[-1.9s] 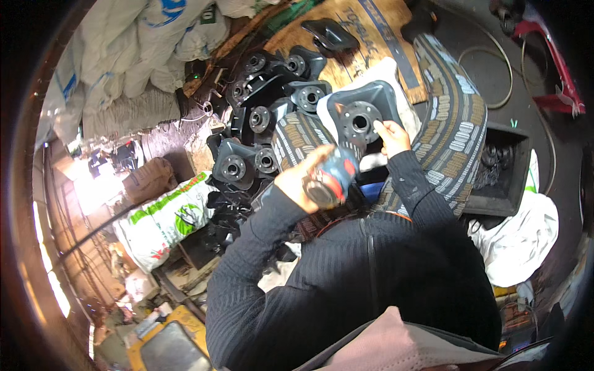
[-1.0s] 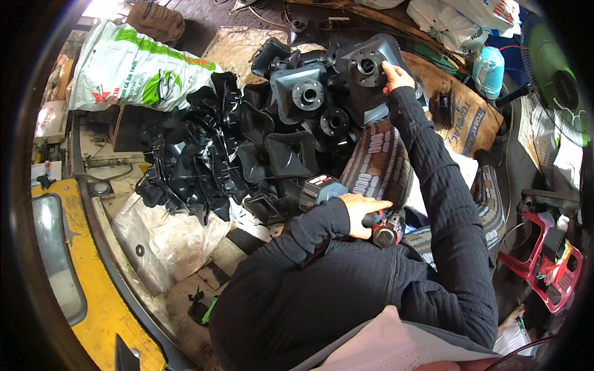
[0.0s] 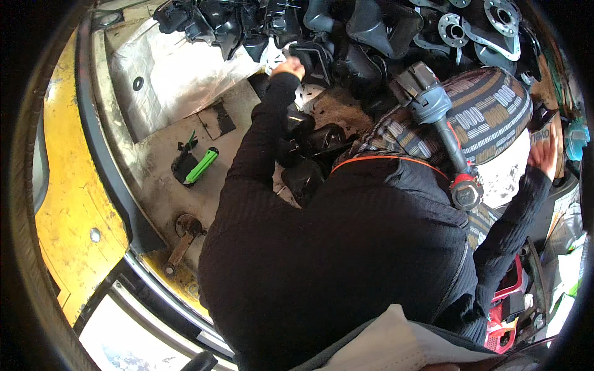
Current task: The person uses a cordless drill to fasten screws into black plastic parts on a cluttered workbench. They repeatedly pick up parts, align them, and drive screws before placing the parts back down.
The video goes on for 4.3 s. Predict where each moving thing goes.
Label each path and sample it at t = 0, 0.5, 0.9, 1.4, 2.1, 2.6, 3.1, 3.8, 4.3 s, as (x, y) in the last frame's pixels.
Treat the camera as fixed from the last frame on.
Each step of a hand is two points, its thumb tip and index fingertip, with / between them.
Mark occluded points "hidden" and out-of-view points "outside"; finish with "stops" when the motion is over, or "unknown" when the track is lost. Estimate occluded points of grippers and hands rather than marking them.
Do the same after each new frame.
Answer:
blue and red cordless drill: (450, 144) (450, 144) (450, 144) (450, 144) (450, 144) (450, 144) (454, 171) (511, 187) (502, 181)
square black plastic horn: (325, 141) (341, 142) (356, 107) (536, 199) (516, 179) stops
round black flange with holes: hidden hidden hidden hidden (468, 262) (513, 158) (505, 162) (522, 190) (522, 190)
left hand: (307, 68)/(303, 61) (336, 141)/(338, 135) (325, 91)/(320, 85) (521, 161)/(532, 189) (471, 149)/(483, 137) (455, 150)/(471, 134) (443, 171)/(477, 168) (496, 202)/(518, 212) (487, 200)/(508, 208)
right hand: (549, 137)/(544, 122) (533, 203)/(533, 191) (524, 245)/(526, 233) (454, 240)/(454, 240) (466, 261)/(468, 258) (517, 163)/(525, 164) (509, 166)/(508, 168) (517, 214)/(522, 191) (509, 204)/(517, 188)

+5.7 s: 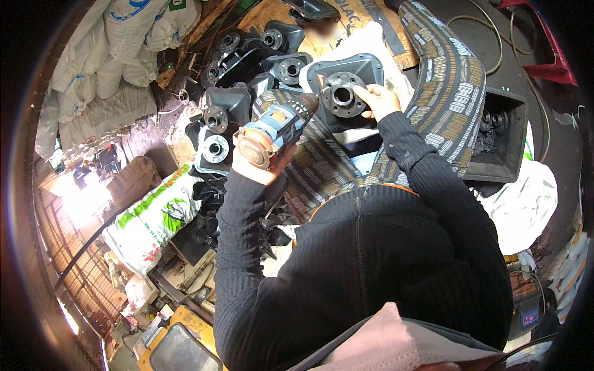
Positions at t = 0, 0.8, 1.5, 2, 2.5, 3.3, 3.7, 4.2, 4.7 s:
blue and red cordless drill: (274, 132) (262, 104) (279, 115) (280, 117) (324, 191) (325, 189) (325, 189) (325, 185) (298, 178)
square black plastic horn: (344, 88) (342, 83) (345, 87) (342, 83) (354, 88) (354, 80) (351, 79) (349, 89) (349, 89)
round black flange with holes: (343, 95) (336, 93) (341, 98) (341, 92) (353, 85) (355, 89) (352, 87) (346, 92) (346, 92)
handful of small screws: hidden hidden hidden hidden hidden hidden hidden (397, 115) (384, 137)
left hand: (288, 151)/(280, 128) (279, 124)/(279, 97) (276, 125)/(286, 112) (288, 144)/(286, 124) (303, 206)/(318, 164) (358, 111)/(352, 65) (357, 112)/(345, 63) (319, 201)/(313, 166) (310, 198)/(310, 174)
right hand: (355, 89)/(358, 92) (347, 81)/(350, 91) (354, 93)/(357, 98) (352, 84)/(353, 85) (375, 69)/(369, 77) (371, 69)/(366, 80) (368, 67)/(365, 78) (391, 99)/(380, 92) (378, 126)/(360, 114)

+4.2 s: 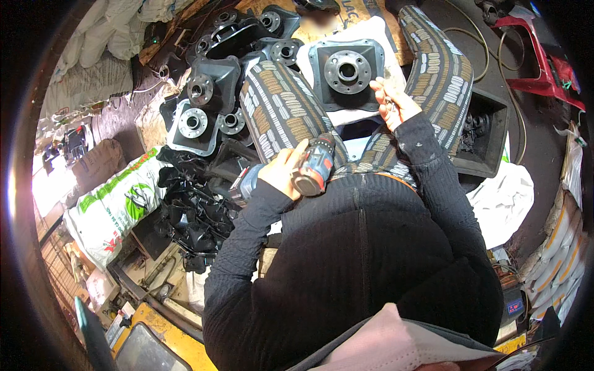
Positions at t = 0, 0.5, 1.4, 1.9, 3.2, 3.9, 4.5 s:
blue and red cordless drill: (311, 167) (293, 148) (283, 148) (282, 149) (292, 161) (290, 116) (292, 110)
handful of small screws: (392, 102) (381, 119) hidden hidden hidden hidden hidden
left hand: (304, 183)/(302, 144) (307, 168)/(311, 141) (292, 171)/(297, 147) (292, 169)/(297, 145) (296, 168)/(295, 124) (290, 134)/(286, 112) (290, 127)/(287, 111)
right hand: (388, 85)/(377, 79) (377, 105)/(358, 95) (365, 116)/(358, 114) (362, 112)/(355, 112) (349, 108)/(339, 114) (361, 80)/(360, 80) (361, 79)/(359, 82)

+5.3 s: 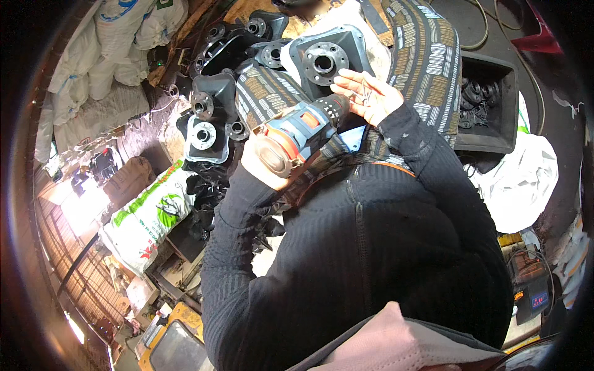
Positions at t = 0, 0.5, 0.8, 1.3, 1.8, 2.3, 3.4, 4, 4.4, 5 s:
blue and red cordless drill: (297, 134) (284, 130) (286, 134) (302, 137) (296, 112) (304, 121) (300, 110) (304, 134) (304, 132) (295, 136)
left hand: (310, 155)/(303, 130) (297, 150)/(293, 127) (295, 150)/(293, 129) (302, 145)/(295, 106) (291, 129)/(291, 102) (300, 106)/(305, 93) (304, 118)/(298, 101) (322, 149)/(323, 128) (318, 144)/(322, 118) (307, 137)/(313, 110)
right hand: (367, 74)/(341, 74) (349, 88)/(338, 87) (352, 81)/(343, 79) (349, 83)/(341, 83) (347, 63)/(345, 67) (346, 65)/(345, 74) (344, 63)/(345, 70) (366, 73)/(348, 59) (362, 72)/(346, 62) (361, 61)/(345, 64)

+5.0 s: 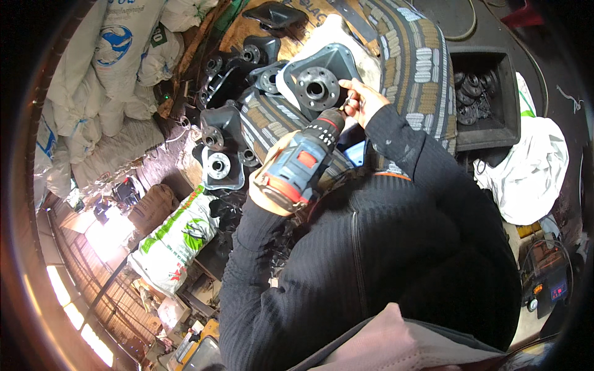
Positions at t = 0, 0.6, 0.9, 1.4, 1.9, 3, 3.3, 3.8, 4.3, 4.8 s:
blue and red cordless drill: (299, 164) (285, 148) (270, 128) (283, 118) (285, 123) (307, 199) stops
square black plastic horn: (319, 80) (319, 80) (319, 80) (326, 78) (324, 78) (212, 195) (244, 229) hidden hidden hidden
round black flange with holes: (316, 89) (316, 89) (316, 89) (319, 85) (320, 84) (213, 214) hidden hidden hidden hidden
left hand: (309, 166)/(311, 140) (301, 158)/(302, 138) (287, 143)/(280, 124) (285, 133)/(280, 110) (291, 123)/(295, 107) (226, 217)/(231, 207) (248, 225)/(250, 226) (253, 197)/(258, 204) (273, 214)/(262, 220) (354, 219)/(351, 221)
right hand: (354, 79)/(340, 84) (344, 81)/(331, 79) (354, 78)/(347, 74) (328, 89)/(334, 92) (330, 95)/(337, 96) (258, 115)/(259, 114) (408, 19)/(423, 34) (485, 106)/(489, 103) (475, 68)/(475, 71) (454, 18)/(455, 8)

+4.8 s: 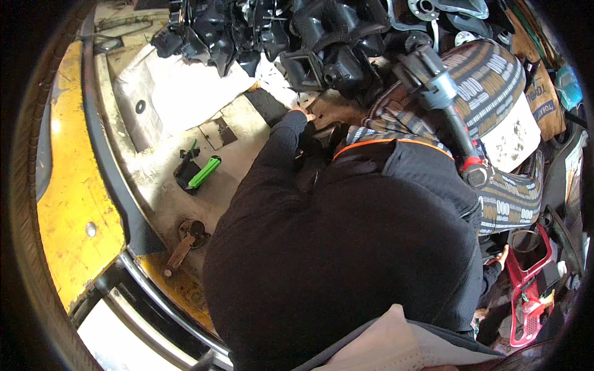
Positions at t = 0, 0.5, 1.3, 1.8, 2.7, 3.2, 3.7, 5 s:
blue and red cordless drill: (459, 130) (459, 130) (459, 130) (459, 130) (471, 138) (482, 128) (518, 142) (508, 85)
square black plastic horn: (320, 141) (331, 140) (331, 123) (553, 70) (519, 140) (519, 140) (519, 140) (503, 123)
round black flange with holes: hidden (564, 206) (539, 192) (533, 197) (515, 134) (522, 142) (522, 142) (501, 123)
left hand: (315, 118)/(304, 114) (332, 150)/(325, 136) (322, 128)/(330, 119) (510, 51)/(541, 58) (456, 123)/(476, 112) (476, 128)/(496, 112) (503, 146)/(526, 155) (492, 86)/(509, 90)
right hand: (524, 225)/(525, 223) (559, 191)/(560, 188) (549, 202)/(542, 194) (531, 198)/(530, 196) (499, 145)/(508, 136) (526, 170)/(528, 157) (518, 163)/(529, 152) (512, 135)/(501, 134)

